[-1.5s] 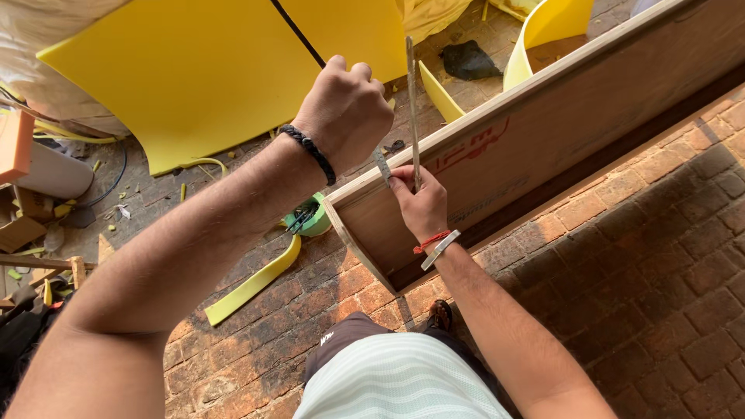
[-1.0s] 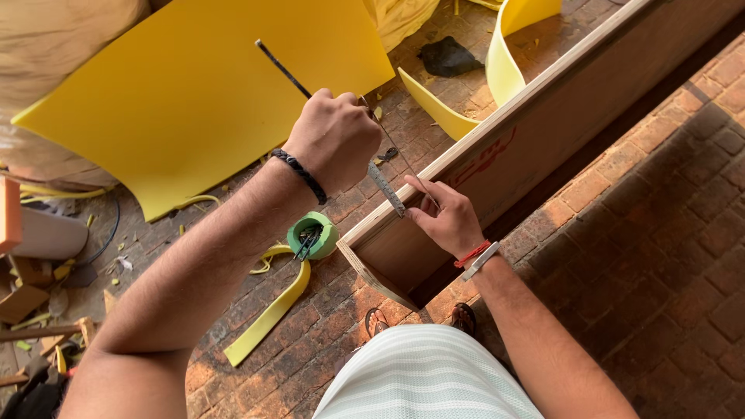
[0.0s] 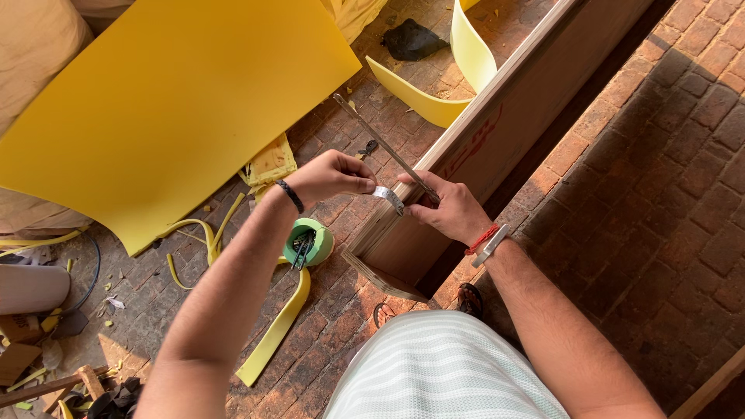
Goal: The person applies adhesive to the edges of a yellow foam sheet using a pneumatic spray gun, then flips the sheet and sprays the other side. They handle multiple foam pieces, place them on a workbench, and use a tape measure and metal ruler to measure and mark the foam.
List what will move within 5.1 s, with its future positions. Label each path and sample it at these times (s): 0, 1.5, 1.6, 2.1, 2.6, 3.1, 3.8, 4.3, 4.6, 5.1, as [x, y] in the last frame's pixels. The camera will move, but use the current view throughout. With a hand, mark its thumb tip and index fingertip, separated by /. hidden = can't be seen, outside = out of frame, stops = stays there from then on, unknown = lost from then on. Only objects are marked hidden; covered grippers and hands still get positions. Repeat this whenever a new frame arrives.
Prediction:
tape measure: [382, 192] [415, 198] [413, 196] [390, 199] [406, 203] [407, 215] [349, 260] [256, 417] outside outside
metal ruler: [387, 147] [418, 157] [419, 156] [420, 157] [419, 166] [418, 165] [413, 159] [214, 307] outside outside
left hand: [373, 186]/[376, 185] [405, 191]/[405, 188] [401, 188]/[406, 183] [370, 187]/[378, 184] [392, 199]/[399, 197] [399, 215]/[401, 215] [335, 266]/[334, 258] outside outside outside
right hand: [407, 214]/[402, 179] [422, 221]/[420, 185] [423, 222]/[421, 185] [428, 223]/[425, 188] [421, 226]/[421, 192] [421, 227]/[420, 194] [417, 239]/[414, 231] [266, 365]/[261, 358] outside outside

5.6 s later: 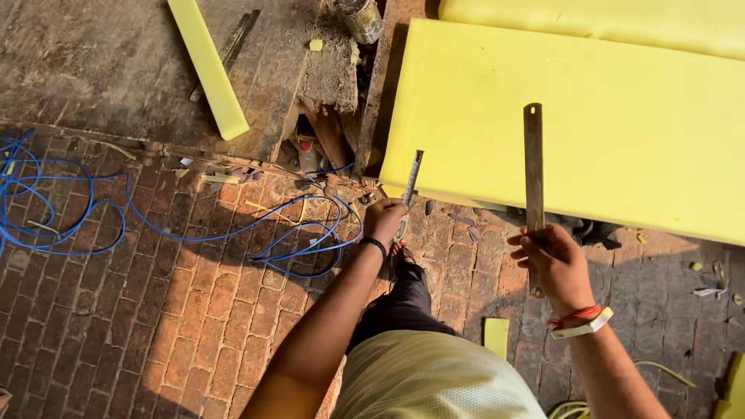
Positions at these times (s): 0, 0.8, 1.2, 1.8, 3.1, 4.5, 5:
tape measure: [404, 212] [395, 198] [398, 193] [400, 197] [620, 257] [607, 235] [612, 227]
metal ruler: [534, 192] [457, 149] [447, 154] [457, 157] [740, 197] [699, 185] [699, 184]
left hand: [407, 203]/[408, 201] [393, 206]/[395, 206] [395, 203]/[398, 203] [396, 207]/[399, 208] [622, 241]/[621, 244] [609, 239]/[601, 238] [615, 234]/[605, 233]
right hand: [529, 242]/[525, 235] [494, 158]/[489, 160] [482, 159]/[475, 153] [498, 157]/[493, 155] outside outside/[734, 188] outside/[737, 186]

